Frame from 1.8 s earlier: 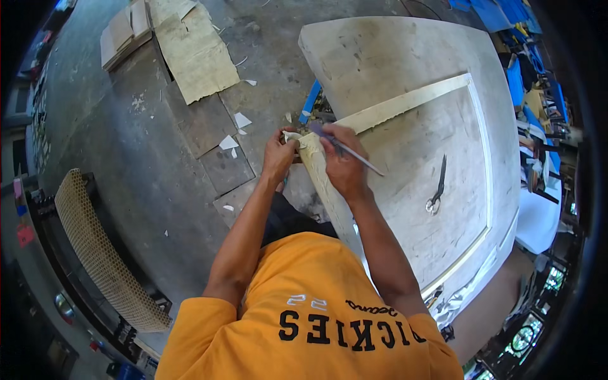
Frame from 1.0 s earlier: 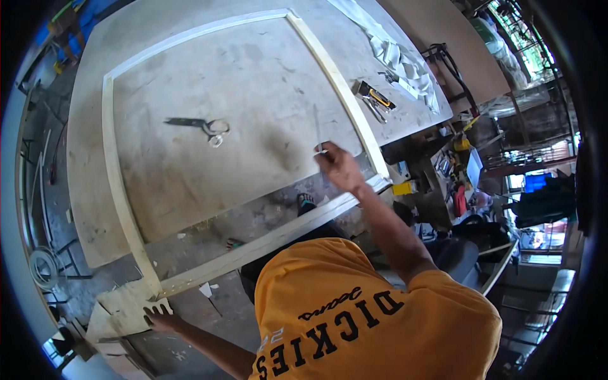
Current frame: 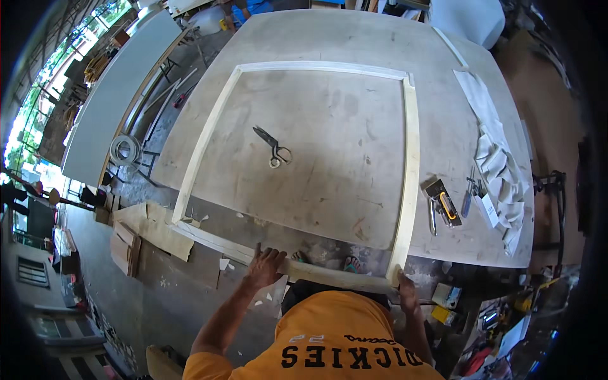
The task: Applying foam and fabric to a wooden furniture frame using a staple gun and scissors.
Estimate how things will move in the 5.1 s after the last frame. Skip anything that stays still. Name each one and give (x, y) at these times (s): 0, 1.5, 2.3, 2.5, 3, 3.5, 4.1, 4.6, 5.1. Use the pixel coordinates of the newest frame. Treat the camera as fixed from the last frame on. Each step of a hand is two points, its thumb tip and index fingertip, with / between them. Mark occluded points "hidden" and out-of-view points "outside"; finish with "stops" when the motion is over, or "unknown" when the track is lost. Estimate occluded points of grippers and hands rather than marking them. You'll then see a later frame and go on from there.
fabric-wrapped wooden frame: (304, 161) (189, 104) (282, 134) (282, 134) (282, 134) (282, 134) (255, 148) (253, 152) (252, 153)
metal staple gun with yellow grip: (441, 202) (441, 202) (441, 202) (441, 202) (446, 205) (457, 206) (220, 209) (196, 219) (191, 213)
left hand: (280, 273)/(282, 256) (132, 198)/(144, 171) (235, 226)/(241, 228) (194, 210)/(198, 211) (187, 179)/(191, 179) (168, 186)/(171, 183) (195, 190)/(194, 180) stops
right hand: (397, 285)/(397, 272) (344, 197)/(349, 193) (363, 186)/(365, 175) (299, 187)/(299, 182) (436, 217)/(439, 214) (444, 211)/(444, 203) (216, 226)/(230, 213) (192, 233)/(194, 236) (185, 226)/(190, 230)

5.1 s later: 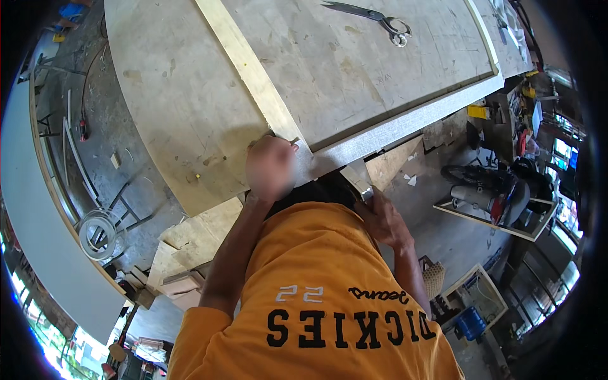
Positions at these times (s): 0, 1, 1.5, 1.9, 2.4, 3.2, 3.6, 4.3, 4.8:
fabric-wrapped wooden frame: (356, 43) (365, 49) (368, 49) (367, 44) (370, 51) (371, 50) (373, 51) (369, 40) (345, 12)
metal staple gun with yellow grip: (358, 184) (311, 159) (318, 159) (340, 179) (313, 162) (316, 170) (308, 160) (361, 187) (428, 165)
left hand: (296, 150)/(289, 150) (298, 146)/(291, 144) (297, 145)/(291, 143) (288, 155)/(283, 149) (288, 155)/(286, 153) (287, 154)/(286, 152) (286, 154)/(286, 151) (284, 154)/(283, 151) (308, 106)/(306, 100)
right hand: (359, 207)/(363, 203) (315, 179)/(326, 176) (320, 177)/(330, 175) (335, 199)/(345, 198) (314, 183)/(326, 185) (314, 189)/(326, 190) (307, 183)/(319, 183) (360, 204)/(367, 193) (431, 171)/(433, 175)

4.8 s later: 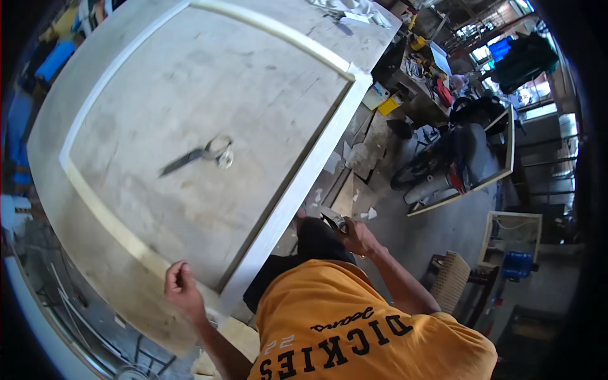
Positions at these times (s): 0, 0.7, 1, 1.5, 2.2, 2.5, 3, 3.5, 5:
fabric-wrapped wooden frame: (204, 128) (204, 128) (204, 128) (207, 135) (211, 131) (214, 128) (218, 124) (228, 113) (246, 72)
metal staple gun with yellow grip: (335, 225) (378, 91) (338, 37) (341, 35) (341, 35) (341, 35) (337, 34) (364, 79) (389, 87)
left hand: (188, 267)/(187, 262) (332, 120)/(333, 120) (347, 87)/(343, 89) (344, 84)/(340, 87) (341, 81)/(337, 82) (340, 82)/(336, 84) (338, 82)/(334, 84) (343, 82)/(339, 84) (344, 63)/(339, 65)
right hand: (338, 232)/(346, 230) (384, 95)/(387, 98) (348, 39)/(351, 36) (350, 72)/(350, 74) (348, 70)/(350, 73) (350, 67)/(350, 69) (342, 39)/(341, 36) (375, 86)/(380, 88) (397, 95)/(399, 96)

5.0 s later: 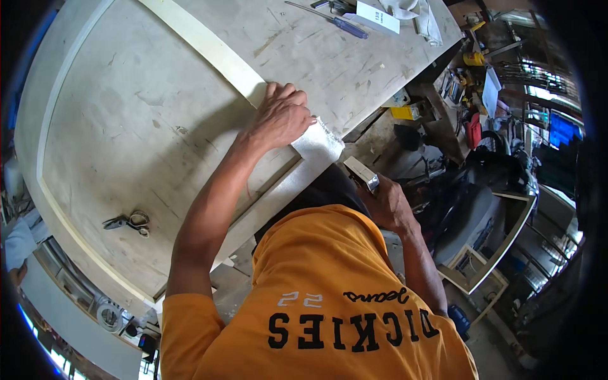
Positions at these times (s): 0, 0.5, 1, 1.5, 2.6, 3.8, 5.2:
metal staple gun with yellow grip: (361, 175) (407, 169) (432, 86) (468, 49) (460, 37) (458, 41) (463, 37)
strip of staples: hidden hidden outside hidden (479, 9) (286, 8) (490, 23)
left hand: (307, 114)/(300, 113) (345, 180)/(348, 162) (392, 114)/(400, 94) (327, 4)/outside (465, 21)/(464, 4) (280, 11)/(277, 12) (469, 31)/(471, 23)
right hand: (363, 195)/(369, 192) (420, 167)/(409, 166) (450, 77)/(439, 79) (485, 45)/(476, 41) (472, 29)/(455, 33) (474, 32)/(463, 36) (473, 32)/(463, 35)

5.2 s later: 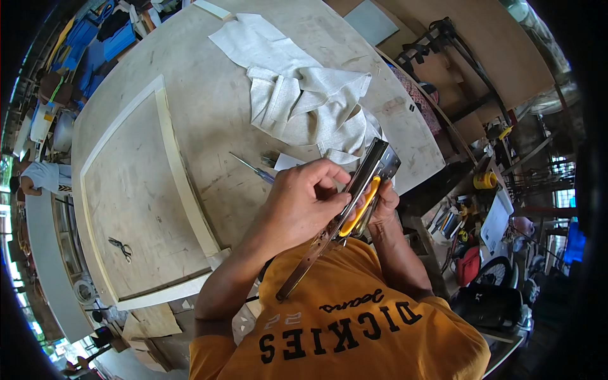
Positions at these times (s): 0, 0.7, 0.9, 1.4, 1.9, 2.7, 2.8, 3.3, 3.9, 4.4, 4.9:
fabric-wrapped wooden frame: (143, 204) (143, 204) (143, 204) (143, 204) (149, 221) (155, 223) (156, 223) (156, 222) (157, 224) (157, 224) (154, 216)
metal staple gun with yellow grip: (363, 195) (344, 201) (317, 214) (281, 256) (245, 309) (220, 274) (219, 272) (222, 267) (221, 269) (224, 265) (236, 289)
left hand: (339, 196)/(346, 184) (320, 310)/(340, 299) (321, 281)/(335, 260) (225, 283)/(223, 270) (232, 268)/(218, 260) (225, 253)/(221, 255) (225, 252)/(222, 256) (221, 253)/(221, 258) (220, 248)/(217, 256) (221, 248)/(217, 257) (226, 240)/(222, 238)
right hand: (389, 182)/(365, 191) (375, 160)/(356, 171) (352, 184)/(335, 199) (314, 229)/(300, 241) (258, 304)/(261, 305) (228, 289)/(238, 290) (226, 286)/(237, 288) (227, 280)/(238, 283) (226, 280)/(238, 286) (227, 274)/(243, 282) (241, 304)/(249, 302)

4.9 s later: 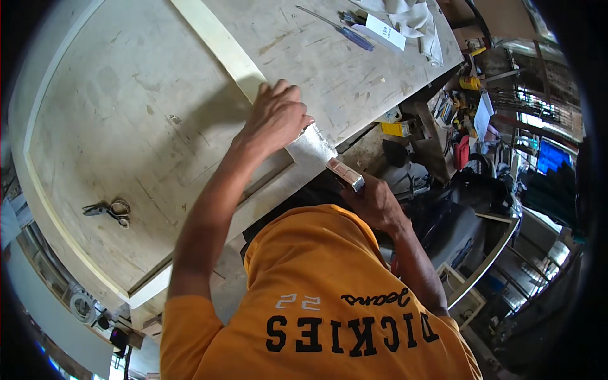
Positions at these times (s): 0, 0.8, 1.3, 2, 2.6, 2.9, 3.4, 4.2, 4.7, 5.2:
fabric-wrapped wooden frame: (152, 128) (156, 136) (154, 137) (126, 162) (79, 68) hidden (53, 323) (115, 175) (124, 181) (130, 184)
metal staple gun with yellow grip: (345, 175) (319, 150) (337, 155) (366, 83) (366, 83) (366, 83) (366, 83) (366, 83) (366, 83) hidden
left hand: (309, 114)/(296, 115) (311, 123)/(307, 125) (316, 122)/(312, 123) (237, 223)/(222, 208) unknown
right hand: (348, 196)/(352, 190) (322, 169)/(333, 167) (342, 173)/(348, 173) (286, 110)/(301, 106) unknown

